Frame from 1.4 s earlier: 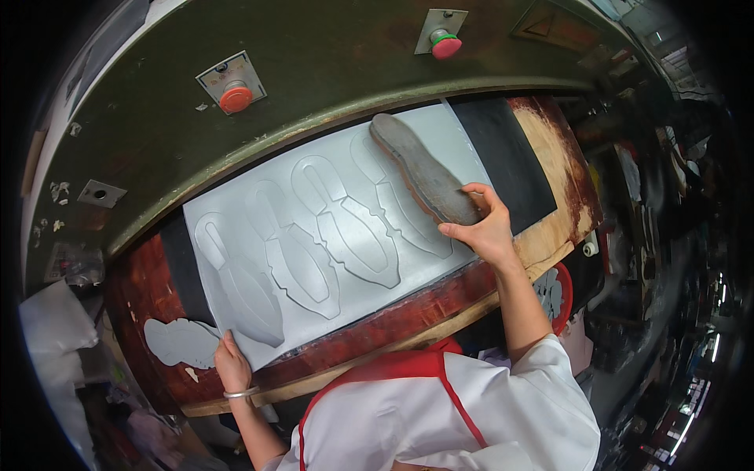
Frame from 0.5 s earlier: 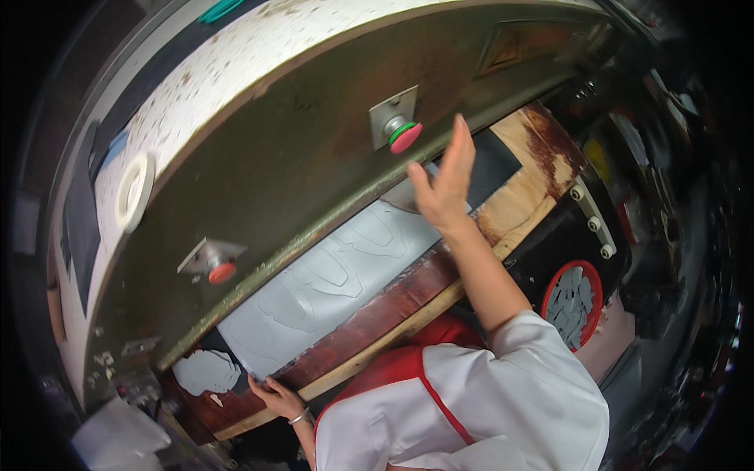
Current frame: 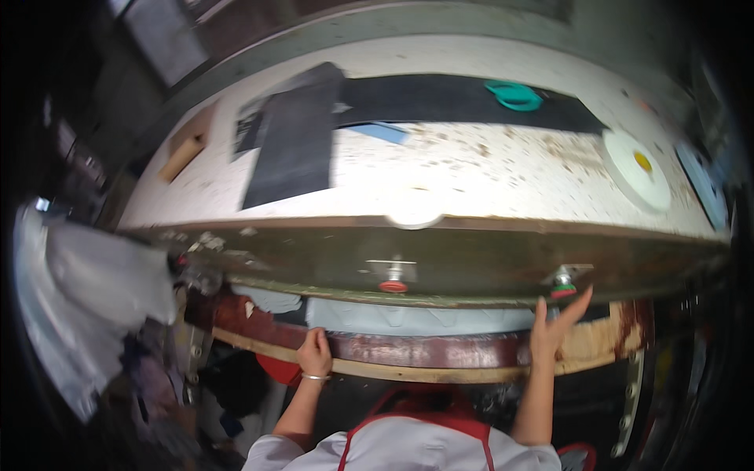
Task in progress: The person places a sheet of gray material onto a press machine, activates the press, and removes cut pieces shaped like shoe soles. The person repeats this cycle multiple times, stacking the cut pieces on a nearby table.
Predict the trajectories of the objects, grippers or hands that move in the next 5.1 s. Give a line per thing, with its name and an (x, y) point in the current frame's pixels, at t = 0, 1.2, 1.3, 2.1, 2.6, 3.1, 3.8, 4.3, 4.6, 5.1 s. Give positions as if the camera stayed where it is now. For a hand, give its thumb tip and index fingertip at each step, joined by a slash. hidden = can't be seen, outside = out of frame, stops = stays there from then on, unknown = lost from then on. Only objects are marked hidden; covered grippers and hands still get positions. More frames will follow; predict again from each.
gray material sheet: (418, 318) (408, 335) (407, 338) (426, 355) (431, 373) (438, 378) (431, 380) (426, 380) (421, 383) (419, 383)
bunch of gray sole cutouts: hidden hidden hidden (517, 447) (517, 447) (492, 395) (472, 462) (404, 450) (410, 460) (272, 384)
red wooden sliding press table: (418, 350) (331, 388) (326, 390) (420, 425) stops
left hand: (322, 333)/(322, 331) (329, 381)/(316, 376) (327, 383)/(314, 379) (297, 389)/(290, 384) (363, 415)/(355, 395) (433, 348)/(440, 341) (446, 448)/(466, 448) (370, 390)/(382, 395) (399, 453)/(416, 450) (236, 362)/(234, 340)
right hand: (538, 304)/(586, 293) (525, 372)/(552, 350) (531, 376)/(554, 353) (532, 392)/(540, 393) (513, 447)/(525, 434) (514, 454)/(509, 446) (472, 469)/(464, 455) outside/(451, 451) outside/(428, 456) outside/(424, 455)

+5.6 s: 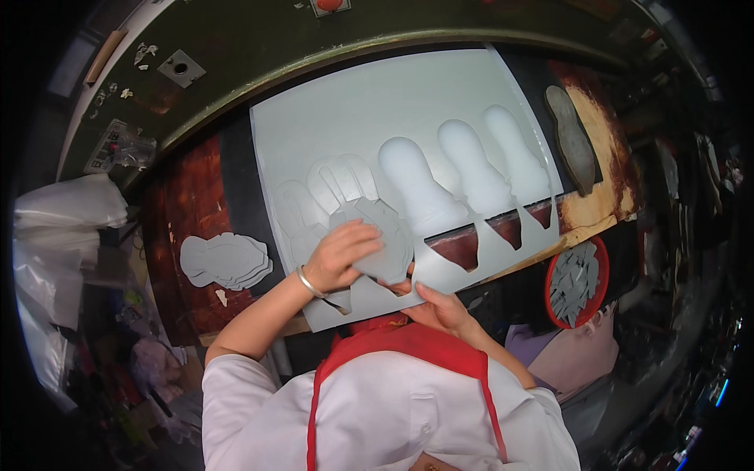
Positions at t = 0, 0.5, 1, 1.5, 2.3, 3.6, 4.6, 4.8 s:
sole-shaped cutting die: (571, 140) (571, 140) (571, 140) (571, 140) (571, 140) (487, 152) (298, 112) (298, 112)
gray material sheet: (401, 177) (404, 186) (391, 179) (391, 165) (405, 178) (393, 169) (378, 124) (369, 122)
bunch of gray sole cutouts: (363, 224) (162, 150) (278, 250) (103, 224) hidden hidden hidden hidden
red wooden sliding press table: (424, 259) (424, 259) (424, 259) (424, 259) (424, 259) (424, 259) (392, 188) (381, 174)
left hand: (363, 260)/(377, 246) (160, 182)/(156, 157) (323, 289)/(321, 263) (81, 249)/(83, 234) (305, 278)/(281, 262) (304, 230)/(283, 219) (291, 194)/(286, 199) (283, 169)/(280, 177)
right hand: (420, 285)/(398, 265) (402, 298)/(387, 273) (368, 302)/(344, 269) (455, 312)/(445, 307) (556, 191)/(567, 184) (513, 218)/(534, 169) (516, 21)/(558, 31) (519, 34)/(560, 41)

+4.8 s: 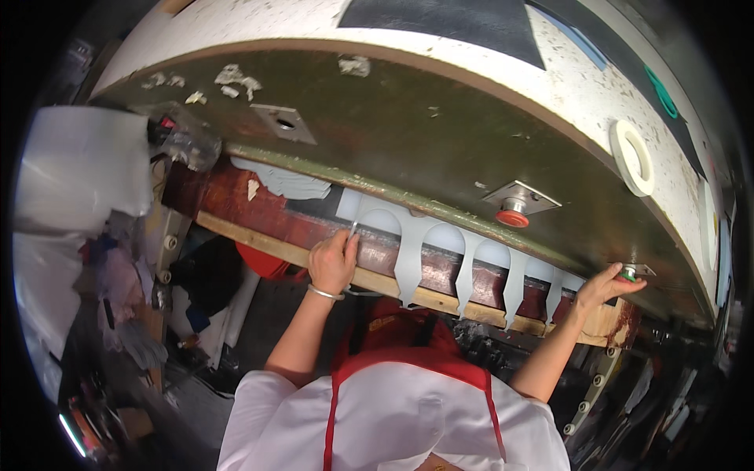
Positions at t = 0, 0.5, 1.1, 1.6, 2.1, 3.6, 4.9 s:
sole-shaped cutting die: (407, 218) (407, 218) (389, 209) (449, 220) (460, 191) (477, 264) hidden
gray material sheet: (454, 245) (467, 225) (462, 244) (453, 241) (465, 214) (447, 275) (469, 213)
red wooden sliding press table: (430, 273) (400, 250) (405, 318) (405, 318) (440, 239) (402, 345) (467, 239)
left hand: (357, 238)/(350, 241) (376, 234)/(369, 239) (341, 290)/(336, 285) (343, 292)/(339, 289) (350, 208)/(350, 207) (323, 316)/(323, 314) (343, 196)/(338, 207)
right hand: (617, 264)/(639, 284) (535, 270)/(531, 283) (375, 257)/(396, 217) (429, 272)/(460, 239) (623, 195)/(649, 221) (467, 322)/(504, 288) (541, 249)/(540, 256)

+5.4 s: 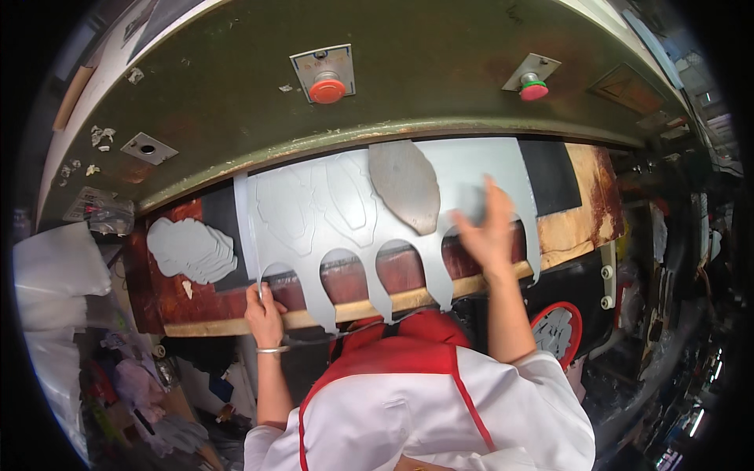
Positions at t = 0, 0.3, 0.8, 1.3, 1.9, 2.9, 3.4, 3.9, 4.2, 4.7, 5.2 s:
sole-shaped cutting die: (405, 185) (408, 212) (468, 197) (458, 147) hidden (462, 239) (488, 201) (583, 274) stops
gray material sheet: (386, 214) (393, 241) (395, 238) (373, 200) (385, 183) (384, 249) (380, 247) (374, 223) (365, 208) (378, 190) (337, 241)
red wooden sliding press table: (395, 274) (402, 326) (402, 326) (388, 224) (385, 200) (393, 358) (393, 358) (390, 283) (378, 228) (370, 220) (300, 307)
left hand: (265, 287)/(267, 291) (284, 332)/(280, 334) (287, 334)/(281, 333) (250, 241)/(254, 242) (239, 220)/(244, 231) (253, 360)/(264, 372) (248, 347)/(260, 360) (235, 288)/(247, 303) (222, 236)/(233, 253) (254, 233)/(256, 243) (274, 281)/(273, 281)
right hand: (456, 216)/(487, 179) (416, 274)/(437, 228) (468, 251)/(500, 210) (506, 80)/(564, 84) (464, 174)/(473, 190) (469, 304)/(496, 258) (480, 257)/(522, 222) (507, 149)/(556, 132) (502, 88)/(566, 90) (510, 180)/(516, 176) (532, 215)/(557, 207)

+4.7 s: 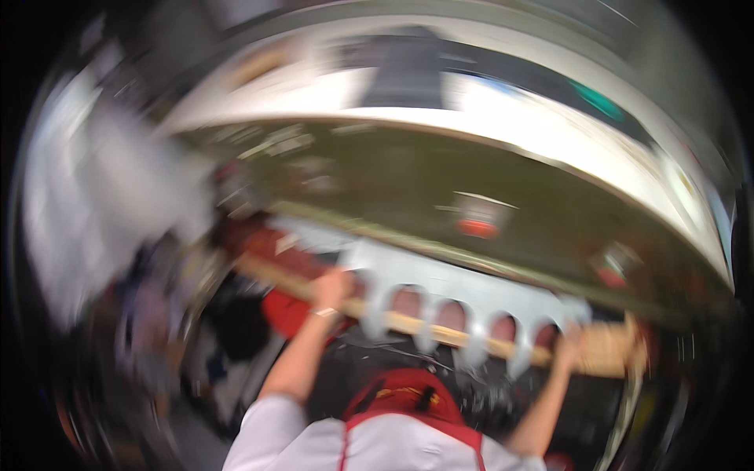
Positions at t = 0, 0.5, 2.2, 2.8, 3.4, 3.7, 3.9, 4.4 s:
gray material sheet: (459, 297) (416, 320) (466, 387) (485, 397) (481, 390) (505, 382) (508, 391) (462, 394)
bunch of gray sole cutouts: hidden hidden (527, 401) (533, 391) (525, 334) (475, 400) (479, 391) (486, 316)
red wooden sliding press table: (442, 318) (374, 337) (397, 413) stops
left hand: (346, 278)/(343, 286) (346, 322)/(344, 322) (454, 387)/(461, 380) (511, 423)/(546, 410) (509, 382)/(541, 372) (454, 439)/(481, 422) (477, 414)/(484, 400) (446, 358)/(478, 365)
right hand: (564, 329)/(570, 327) (568, 361)/(590, 360) (532, 438)/(559, 416) (545, 420)/(551, 392) (480, 465)/(479, 455) (488, 447)/(483, 442) (484, 453)/(480, 447) (459, 451)/(461, 445)

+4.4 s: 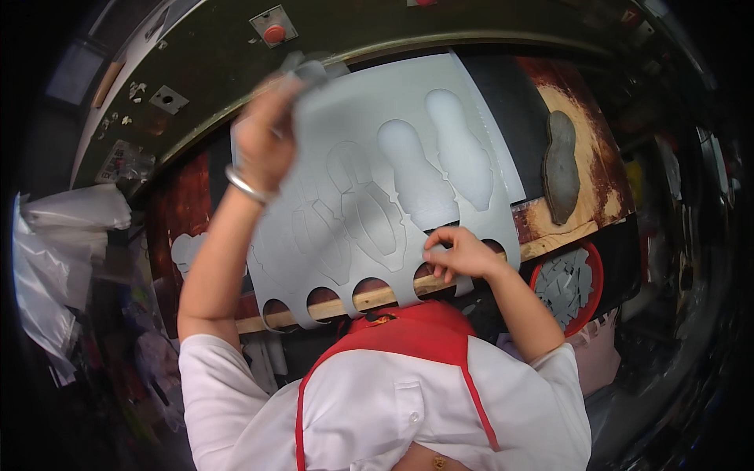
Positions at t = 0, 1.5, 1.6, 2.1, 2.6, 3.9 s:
gray material sheet: (377, 188) (336, 186) (330, 187) (322, 182) (309, 188) (317, 191)
stack of gray sole cutouts: (187, 251) (187, 251) (187, 251) (187, 251) (187, 251) (217, 259)
bunch of gray sole cutouts: (304, 80) (280, 184) (216, 142) (279, 234) (140, 191) (211, 243)
left hand: (286, 124)/(299, 97) (249, 192)/(250, 186) (180, 159)/(187, 159) (275, 280)/(284, 269) (123, 208)/(120, 203) (227, 271)/(216, 248)
right hand: (425, 254)/(428, 251) (365, 261)/(365, 254) (363, 259)/(362, 247) (318, 277)/(317, 280) (345, 262)/(339, 253) (352, 271)/(348, 263)

